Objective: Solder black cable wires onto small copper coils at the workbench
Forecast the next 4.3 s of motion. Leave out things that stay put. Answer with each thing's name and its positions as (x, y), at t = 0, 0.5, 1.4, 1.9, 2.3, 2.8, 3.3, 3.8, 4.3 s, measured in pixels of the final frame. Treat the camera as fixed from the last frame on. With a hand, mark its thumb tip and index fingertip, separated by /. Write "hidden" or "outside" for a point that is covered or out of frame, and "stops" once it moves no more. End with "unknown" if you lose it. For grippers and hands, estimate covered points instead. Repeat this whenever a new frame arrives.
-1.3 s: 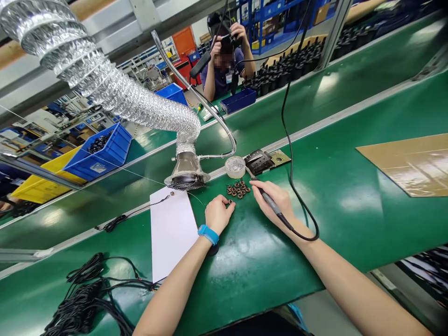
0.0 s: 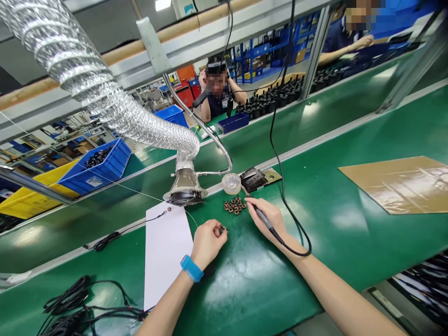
small copper coil: (221, 229) (203, 259) (205, 264) stops
thin solder wire: (139, 192) (126, 198) (123, 202) (122, 203) (116, 208) (117, 206) (117, 210) (123, 206) (116, 210)
left hand: (224, 231)/(223, 234) (205, 259)/(205, 264) (204, 260)/(202, 265) (197, 267)/(198, 274) (201, 265)/(204, 275) (198, 258)/(199, 268) (199, 260)/(201, 269) (206, 271)/(210, 276) (199, 271)/(203, 277)
right hand: (250, 206)/(245, 201) (248, 209)/(242, 204) (246, 209)/(242, 204) (245, 209)/(242, 205) (246, 210)/(241, 205) (245, 211)/(241, 205) stops

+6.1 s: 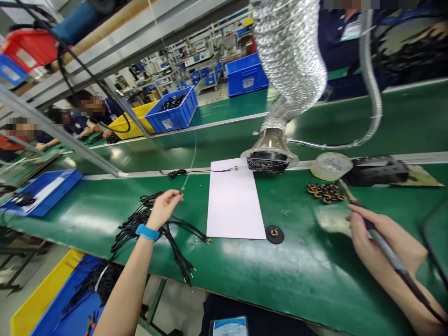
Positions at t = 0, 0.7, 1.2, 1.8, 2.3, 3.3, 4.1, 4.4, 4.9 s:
soldering iron: (378, 239) (310, 249) (306, 247) (302, 249) (296, 253) (301, 250) (349, 265) (347, 271) (345, 269)
bundled black cable: (158, 199) (208, 205) stops
thin solder wire: (195, 145) (233, 144) (231, 137) (212, 139) (215, 140) (214, 142) stops
left hand: (181, 195)/(182, 195) (262, 233)/(267, 236) (272, 231)/(273, 236) (271, 231)/(271, 236) (272, 230)/(271, 234) (274, 237)/(275, 243) (270, 227)/(270, 230) stops
right hand: (351, 215)/(350, 206) (283, 236)/(290, 219) (283, 235)/(288, 221) (280, 237)/(285, 221) (278, 237)/(279, 223) (284, 240)/(277, 224) (316, 239)/(307, 232) (316, 248)/(303, 246) (313, 246)/(300, 243)

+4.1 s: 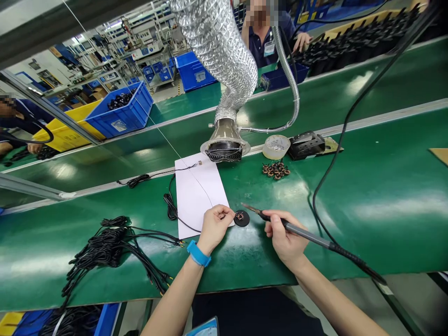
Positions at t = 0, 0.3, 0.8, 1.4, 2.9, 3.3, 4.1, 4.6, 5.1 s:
soldering iron: (294, 229) (293, 234) (291, 233) (295, 233) (283, 229) (295, 243) (297, 241) (293, 241) (298, 241)
right hand: (269, 214)/(263, 210) (270, 222)/(261, 223) (268, 221)/(259, 221) (272, 220)/(263, 220) (264, 216)/(260, 207) (271, 228)/(264, 227) (274, 226)/(266, 226) (269, 227)/(262, 227) (276, 225)/(268, 225)

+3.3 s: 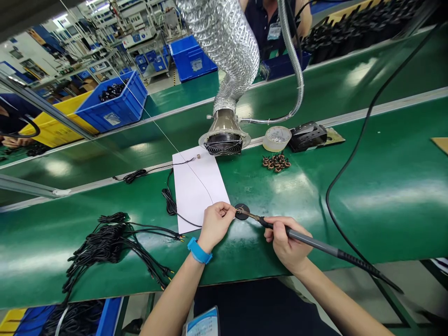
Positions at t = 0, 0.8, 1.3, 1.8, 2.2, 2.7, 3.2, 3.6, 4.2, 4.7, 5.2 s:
soldering iron: (297, 235) (300, 234) (295, 234) (301, 233) (299, 234) (263, 224) (295, 240) (291, 241) (294, 241) (294, 241) (273, 236)
right hand: (273, 221)/(266, 220) (276, 219)/(267, 219) (271, 220)/(263, 220) (278, 218)/(269, 217) (278, 219)/(270, 216) (251, 213)/(246, 200) (272, 224)/(265, 220) (268, 226)/(260, 224) (272, 225)/(264, 223) (272, 226)/(265, 223) (255, 220)/(250, 211)

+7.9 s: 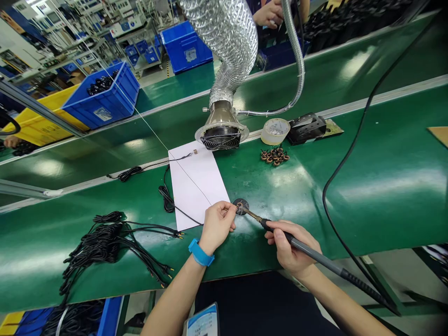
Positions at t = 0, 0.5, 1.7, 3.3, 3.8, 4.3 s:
soldering iron: (298, 244) (300, 244) (259, 222) (276, 230) (284, 226) (286, 224)
small copper coil: (239, 205) (239, 205) (242, 201) (252, 211) (262, 212) (255, 209)
bundled black cable: (168, 202) (168, 202) (168, 202) (170, 190) (171, 194) (171, 198)
thin solder wire: (158, 137) (158, 137) (159, 127) (158, 118) (161, 121) (164, 124)
left hand: (237, 206)/(237, 212) (237, 206)/(237, 212) (242, 205)/(243, 203) (255, 217)/(244, 212) unknown
right hand: (275, 229)/(268, 224) (276, 228)/(270, 223) (252, 214)/(244, 196) (255, 219)/(250, 204) (257, 220)/(256, 202) (261, 217)/(259, 201)

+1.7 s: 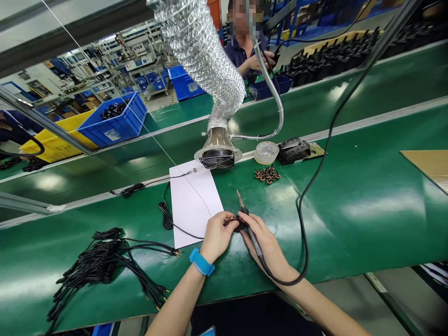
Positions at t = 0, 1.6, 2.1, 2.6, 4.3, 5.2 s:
soldering iron: (253, 239) (267, 246) (273, 242) (275, 240) (234, 202) (198, 190)
small copper coil: (237, 218) (246, 228) (254, 229) (249, 226) (216, 191) hidden
bundled black cable: (167, 218) (170, 206) (170, 210) (171, 214) (150, 213) (132, 195)
thin solder wire: (164, 150) (164, 145) (167, 147) (169, 149) (134, 157) (122, 162)
left hand: (237, 222)/(239, 220) (247, 233)/(239, 228) unknown
right hand: (247, 231)/(239, 213) (247, 235)/(243, 221) (249, 236)/(247, 219) (253, 233)/(250, 217) (219, 195)/(213, 181) (202, 187)/(189, 184)

